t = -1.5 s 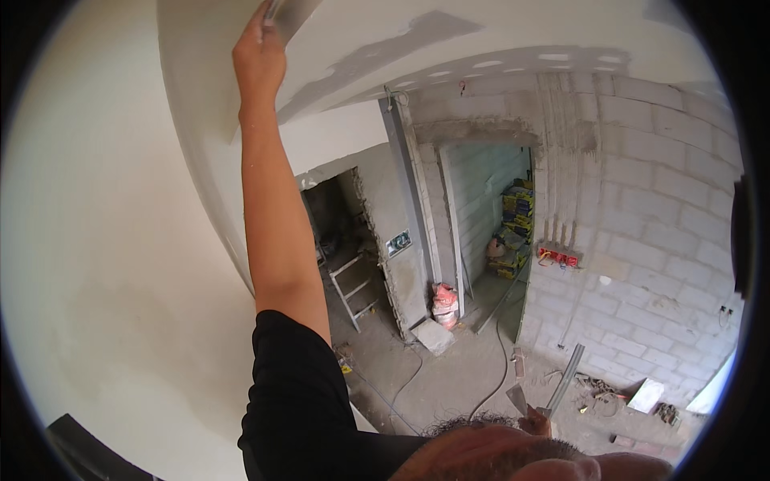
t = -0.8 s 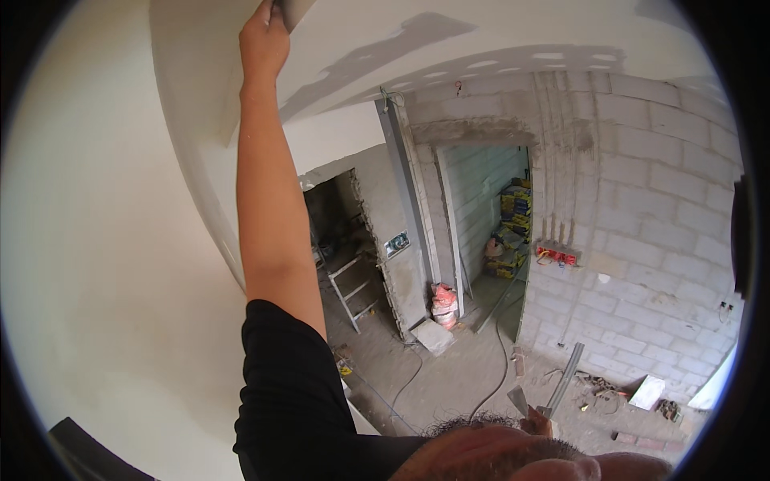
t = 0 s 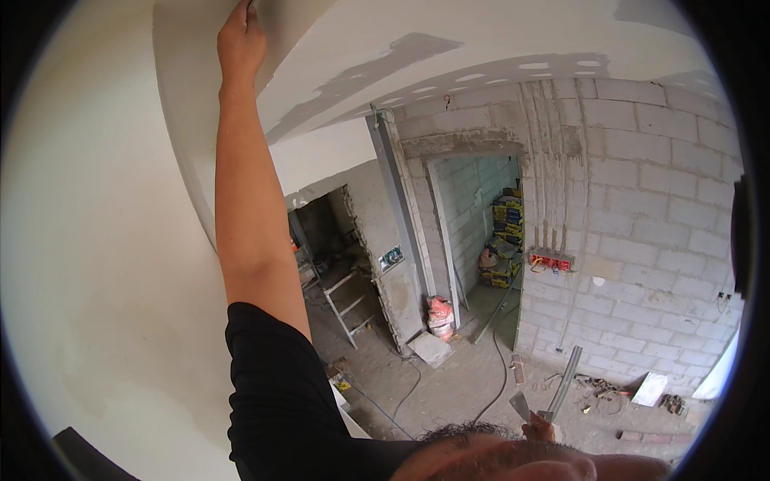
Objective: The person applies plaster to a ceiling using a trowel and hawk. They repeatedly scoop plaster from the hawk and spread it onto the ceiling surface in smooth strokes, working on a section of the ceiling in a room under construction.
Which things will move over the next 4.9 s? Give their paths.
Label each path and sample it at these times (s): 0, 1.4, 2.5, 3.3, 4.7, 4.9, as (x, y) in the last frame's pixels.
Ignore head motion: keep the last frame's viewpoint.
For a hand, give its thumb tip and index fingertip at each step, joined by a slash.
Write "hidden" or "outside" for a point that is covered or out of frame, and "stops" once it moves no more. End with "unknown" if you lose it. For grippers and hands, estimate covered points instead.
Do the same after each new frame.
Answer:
dark rectangular plaster scraper: (254, 10) (300, 51) (238, 39) (242, 49) (284, 77) (272, 82)
left hand: (249, 6)/outside (296, 67)/(298, 38) (236, 38)/(237, 24) (244, 52)/(243, 32) (279, 97)/(280, 72) (264, 102)/(264, 76)

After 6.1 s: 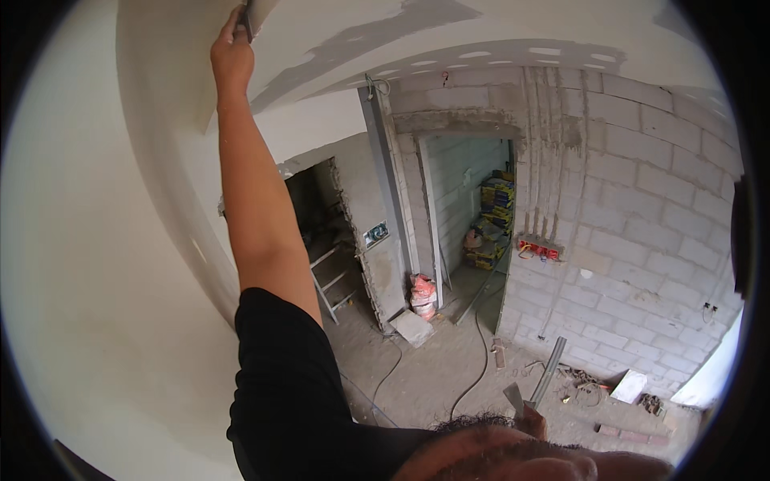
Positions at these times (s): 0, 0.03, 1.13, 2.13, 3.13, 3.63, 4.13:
dark rectangular plaster scraper: (249, 16) (247, 18) (250, 23) (211, 15) (228, 6) (203, 9) outside
putty knife with yellow-black handle: (519, 406) (518, 407) (523, 409) (527, 406) (528, 398) stops
left hand: (240, 24)/(237, 8) (237, 27)/(237, 10) (242, 29)/(245, 10) (207, 25)/(205, 12) (225, 12)/outside (212, 32)/(216, 8) (216, 11)/outside
right hand: (517, 420)/(520, 405) (518, 419)/(520, 404) (522, 422)/(527, 406) (525, 420)/(529, 406) (528, 411)/(532, 397) stops

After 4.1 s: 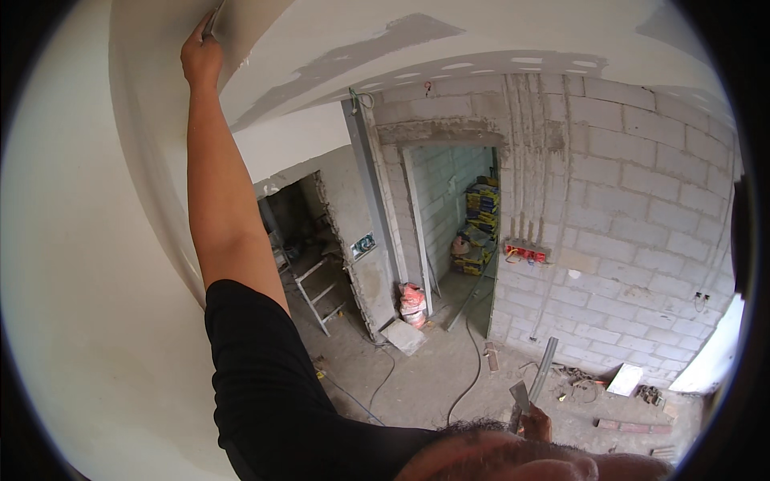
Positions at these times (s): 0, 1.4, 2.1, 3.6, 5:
dark rectangular plaster scraper: (215, 20) (224, 72) (219, 2) (238, 39) (270, 3)
left hand: (204, 36)/(209, 12) (217, 93)/(219, 66) (213, 11)/outside (225, 65)/(234, 29) (251, 9)/outside

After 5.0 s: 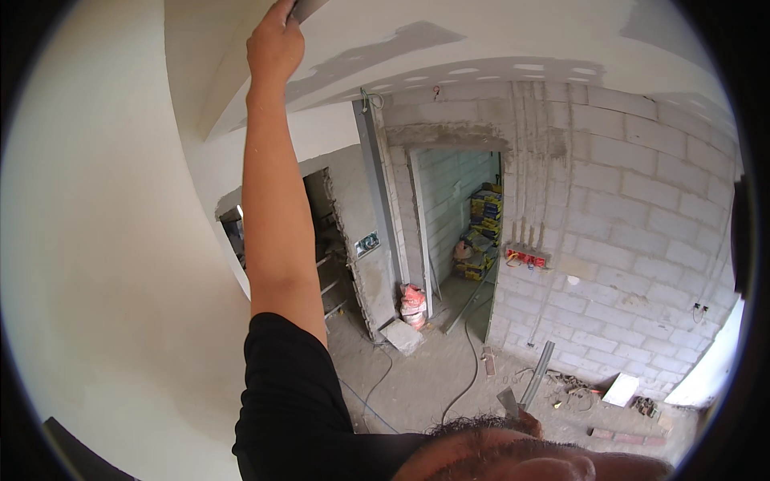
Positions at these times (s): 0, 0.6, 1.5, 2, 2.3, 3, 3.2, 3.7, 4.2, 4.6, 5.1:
dark rectangular plaster scraper: (303, 10) (286, 10) (308, 11) (322, 13) (343, 38) (391, 306) (392, 300) (417, 321) (398, 333) (421, 361) (420, 361)
putty knife with yellow-black handle: (513, 410) (513, 412) (511, 409) (509, 414) (509, 416) (501, 366) (467, 345) (463, 331) (496, 299) (460, 353) (460, 361)
left hand: (287, 13)/outside (270, 37)/(283, 0) outside (312, 22)/outside (314, 66)/(334, 28) (382, 313)/(378, 297) (383, 308)/(380, 288) (393, 336)/(413, 317) (384, 343)/(388, 332) (405, 360)/(418, 353) (407, 361)/(416, 353)
right hand: (513, 424)/(516, 411) (511, 426)/(515, 410) (512, 424)/(514, 410) (511, 427)/(513, 412) (511, 429)/(512, 416) (512, 372)/(501, 370) (481, 345)/(469, 343) (467, 328)/(457, 330) (496, 318)/(493, 306) (457, 365)/(457, 348) (467, 372)/(457, 357)

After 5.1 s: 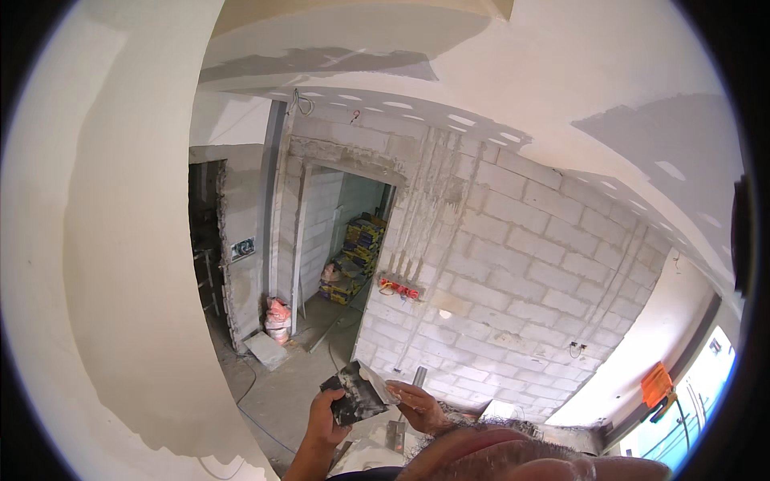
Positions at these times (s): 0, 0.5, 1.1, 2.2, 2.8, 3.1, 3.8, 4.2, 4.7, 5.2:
putty knife with yellow-black handle: (391, 393) (439, 409) (435, 448) (474, 225) (447, 84) (429, 32) (508, 21) (516, 25) stops
left hand: (341, 395)/(348, 386) (336, 389)/(341, 380) (331, 392)/(337, 384) (331, 407)/(328, 397) (331, 404)/(334, 393) (334, 399)/(337, 392) stops
right hand: (397, 403)/(389, 390) (436, 423)/(436, 411) (436, 444)/(434, 437) (475, 251)/(472, 227) (425, 92)/(427, 91) (404, 24)/(399, 28) outside outside stops

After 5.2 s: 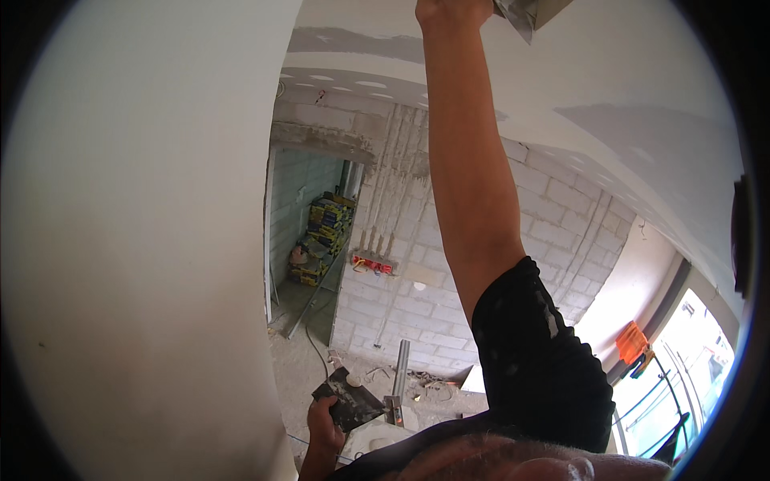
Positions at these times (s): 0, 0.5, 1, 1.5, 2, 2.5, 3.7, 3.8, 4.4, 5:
dark rectangular plaster scraper: (349, 400) (348, 399) (350, 399) (349, 398) (357, 393) (375, 393) (324, 407) stops
putty knife with yellow-black handle: (514, 16) (516, 16) (507, 13) (375, 12) (437, 352) (432, 392) (420, 399) (423, 392) (425, 164) (474, 32)
left hand: (332, 397)/(332, 392) (332, 397)/(333, 391) (332, 397)/(333, 391) (331, 398)/(332, 392) (339, 390)/(346, 383) (358, 389)/(359, 378) (307, 426)/(323, 406) (303, 429)/(317, 407) stops
right hand: outside outside outside outside/(335, 1) (444, 348)/(427, 371) (443, 386)/(438, 401) (435, 404)/(433, 391) (435, 401)/(436, 386) (377, 203)/(377, 184) outside

